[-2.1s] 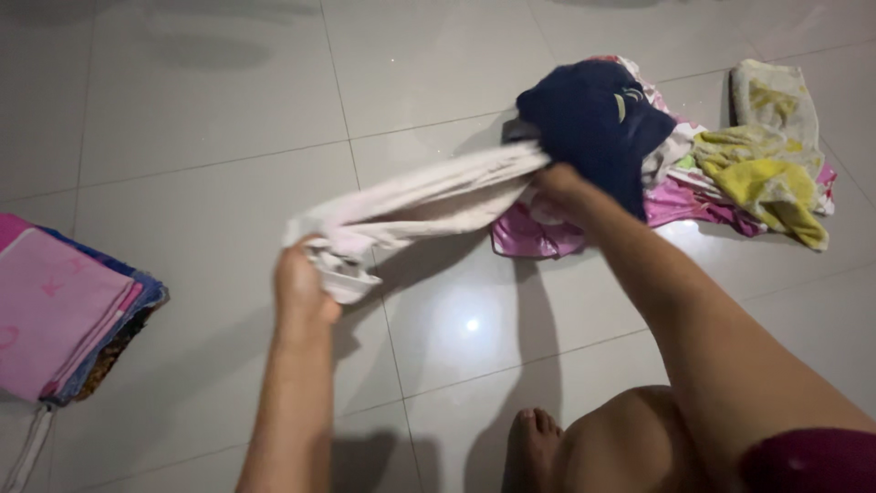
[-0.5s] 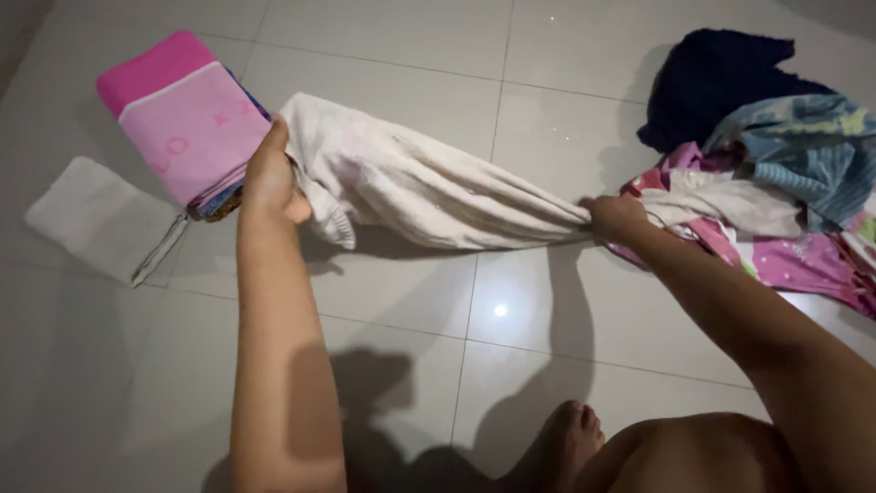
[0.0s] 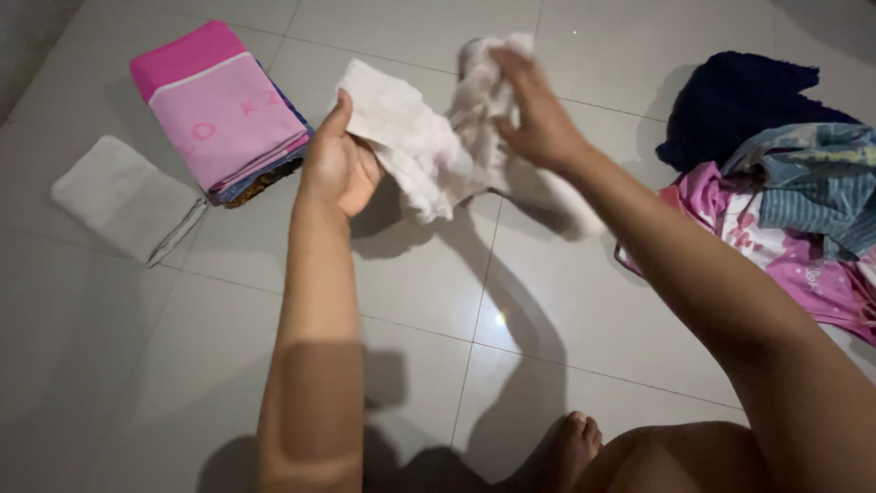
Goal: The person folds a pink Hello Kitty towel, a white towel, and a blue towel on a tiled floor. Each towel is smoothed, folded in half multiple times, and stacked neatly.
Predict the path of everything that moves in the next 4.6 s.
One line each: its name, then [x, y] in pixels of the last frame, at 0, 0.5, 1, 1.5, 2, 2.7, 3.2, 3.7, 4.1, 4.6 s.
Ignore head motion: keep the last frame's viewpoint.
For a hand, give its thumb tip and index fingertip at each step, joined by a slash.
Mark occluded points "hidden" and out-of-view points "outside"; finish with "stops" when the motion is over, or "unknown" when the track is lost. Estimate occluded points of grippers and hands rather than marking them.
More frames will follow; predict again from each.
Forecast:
white towel: [458, 144] [449, 149] [434, 149] [405, 148] [427, 132] [441, 141] [425, 141] [440, 152] [430, 213] [452, 220]
left hand: [340, 92]/[385, 88] [352, 95]/[394, 91] [328, 100]/[357, 93] [460, 174]/[452, 115] [442, 145]/[445, 142] [429, 149]/[425, 125] [320, 134]/[311, 110] [291, 120]/[281, 103] [454, 141]/[464, 99] [469, 145]/[466, 142]
right hand: [495, 122]/[491, 71] [437, 230]/[435, 194] [454, 192]/[454, 201] [469, 136]/[457, 152] [479, 128]/[464, 130] [451, 125]/[453, 129] outside outside [492, 91]/[483, 91] [510, 131]/[502, 130]

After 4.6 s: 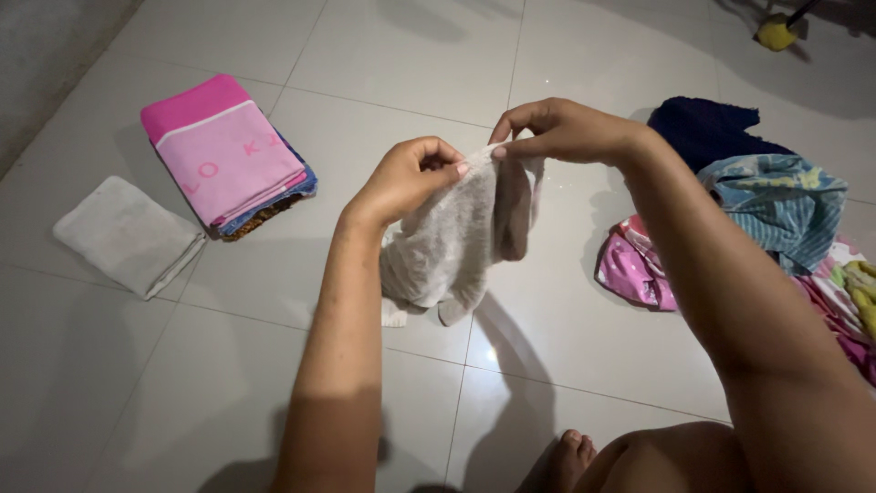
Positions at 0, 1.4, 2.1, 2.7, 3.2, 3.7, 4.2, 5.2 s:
white towel: [452, 236] [500, 173] [457, 224] [469, 206] [455, 208] [450, 233] [460, 217] [463, 221]
left hand: [464, 170]/[462, 168] [405, 137]/[398, 142] [451, 163]/[438, 159] [425, 155]/[415, 148] [372, 136]/[368, 130] [403, 133]/[386, 104] [449, 136]/[445, 114] [452, 132]/[453, 123]
right hand: [500, 157]/[493, 157] [631, 25]/[630, 26] [482, 157]/[489, 156] [517, 121]/[531, 124] [502, 146]/[503, 145] [486, 155]/[479, 145] [478, 111]/[472, 105] [458, 121]/[463, 111]

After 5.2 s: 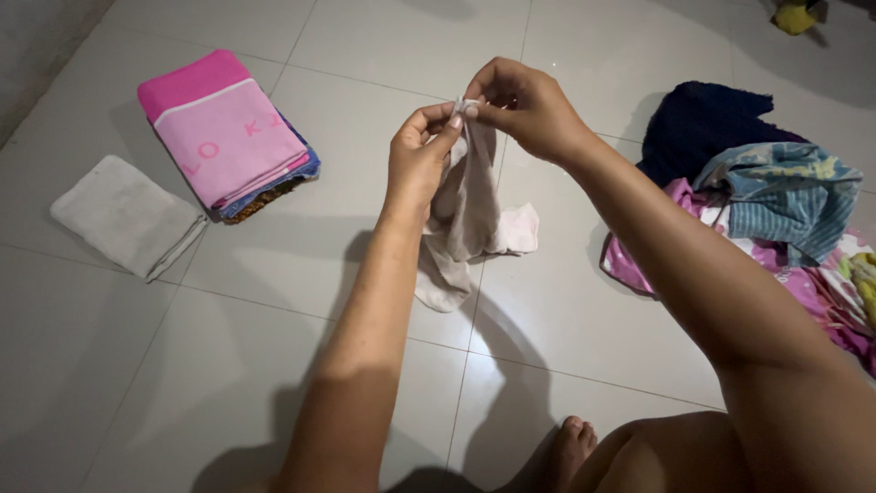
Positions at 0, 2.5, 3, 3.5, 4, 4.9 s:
white towel: [468, 212] [452, 114] [442, 132] [460, 174] [489, 91] [468, 218]
left hand: [458, 121]/[459, 112] [162, 33]/[184, 20] [185, 69]/[217, 70] [278, 62]/[290, 61] [276, 71]/[286, 73] [364, 299]/[370, 294]
right hand: [464, 109]/[470, 99] outside outside [697, 22]/[693, 10] [656, 106]/[656, 99] [576, 318]/[575, 310]

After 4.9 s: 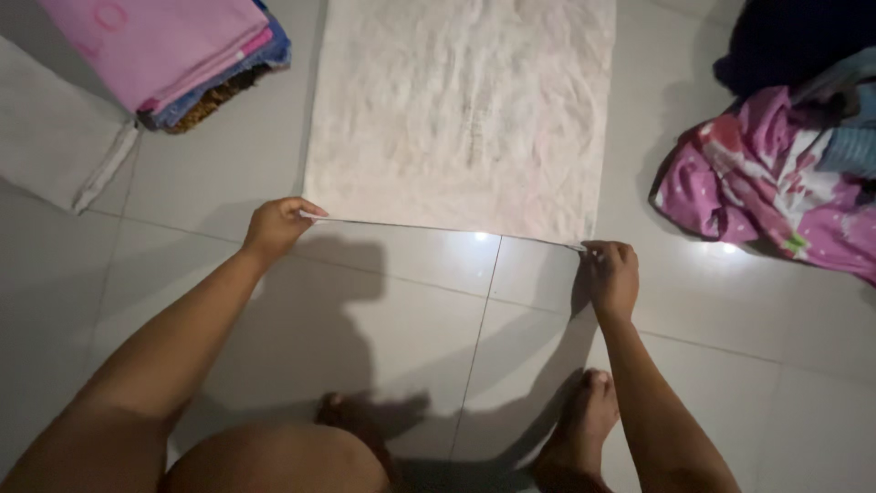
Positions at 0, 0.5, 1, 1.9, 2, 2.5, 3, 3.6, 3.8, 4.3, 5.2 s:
white towel: [458, 107] [467, 130] stops
left hand: [311, 223]/[321, 216] [353, 211]/[364, 178] [443, 195]/[439, 151] [440, 198]/[438, 156] [440, 200]/[438, 157] [442, 196]/[434, 155] [432, 197]/[428, 157] [421, 191]/[416, 155] [421, 191]/[417, 154] [417, 194]/[414, 157] [417, 170]/[406, 131]
right hand: [587, 255]/[587, 246] [537, 226]/[553, 204] [533, 191]/[540, 184] [543, 192]/[543, 192] [557, 193]/[558, 193] [623, 232]/[675, 236] [526, 193]/[564, 167] [614, 219]/[617, 217] [610, 215]/[612, 212] [665, 237]/[655, 242] [547, 183]/[586, 161]

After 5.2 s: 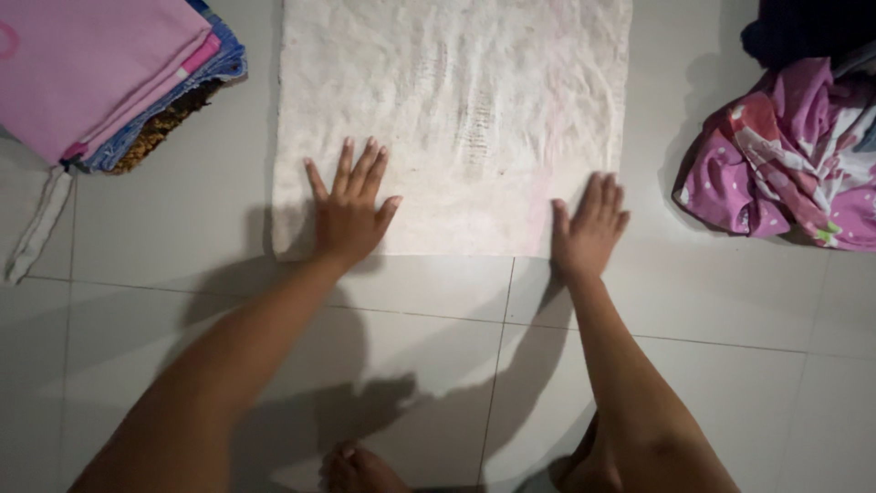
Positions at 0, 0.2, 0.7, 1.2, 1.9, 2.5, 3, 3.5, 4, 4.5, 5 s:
white towel: [452, 112] [452, 112] [439, 134] [418, 156] [418, 156] [418, 156] [399, 166] [471, 167] [460, 159] stops
left hand: [399, 198]/[382, 151] [385, 195]/[369, 147] [325, 225]/[321, 173] [422, 275]/[410, 214] [511, 329]/[479, 298] [529, 318]/[477, 282] [464, 294]/[403, 287] [466, 305]/[421, 261] [467, 288]/[421, 258] [456, 266]/[405, 243] [422, 190]/[368, 163]
right hand: [554, 202]/[599, 173] [576, 214]/[606, 187] [537, 295]/[546, 263] [581, 297]/[569, 268] [510, 349]/[471, 306] [561, 124]/[560, 65] [588, 92]/[609, 62] [684, 185]/[720, 164] [484, 294]/[467, 234] [583, 171]/[601, 111] [470, 155]/[463, 82]

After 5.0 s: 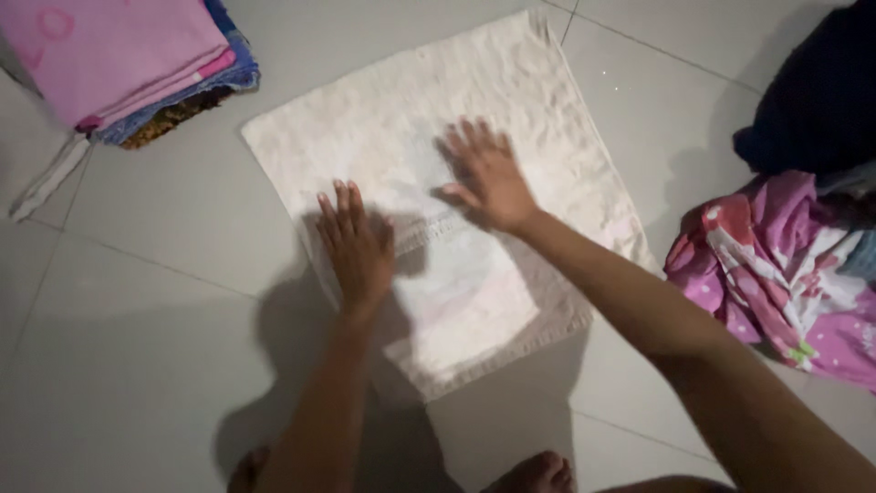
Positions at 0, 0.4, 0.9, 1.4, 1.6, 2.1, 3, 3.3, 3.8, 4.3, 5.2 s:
white towel: [452, 205] [452, 205] [452, 205] [452, 205] [452, 205] [452, 205] [452, 205] [452, 205] [444, 211] [450, 208] [472, 271]
left hand: [394, 217]/[352, 185] [367, 186]/[332, 154] [352, 115]/[310, 86] [347, 121]/[310, 88] [343, 119]/[306, 85] [348, 122]/[300, 88] [448, 323]/[427, 273] [449, 384]/[449, 352] [425, 411]/[417, 391] [411, 387]/[415, 371] [369, 438]/[375, 422]
right hand: [438, 194]/[444, 133] [496, 95]/[515, 47] [384, 126]/[386, 66] [510, 18]/outside [467, 94]/[490, 38] [534, 122]/[562, 67] [611, 223]/[626, 184] [653, 255]/[676, 233] [657, 298]/[675, 290] [678, 289]/[695, 275] [729, 274]/[722, 266]

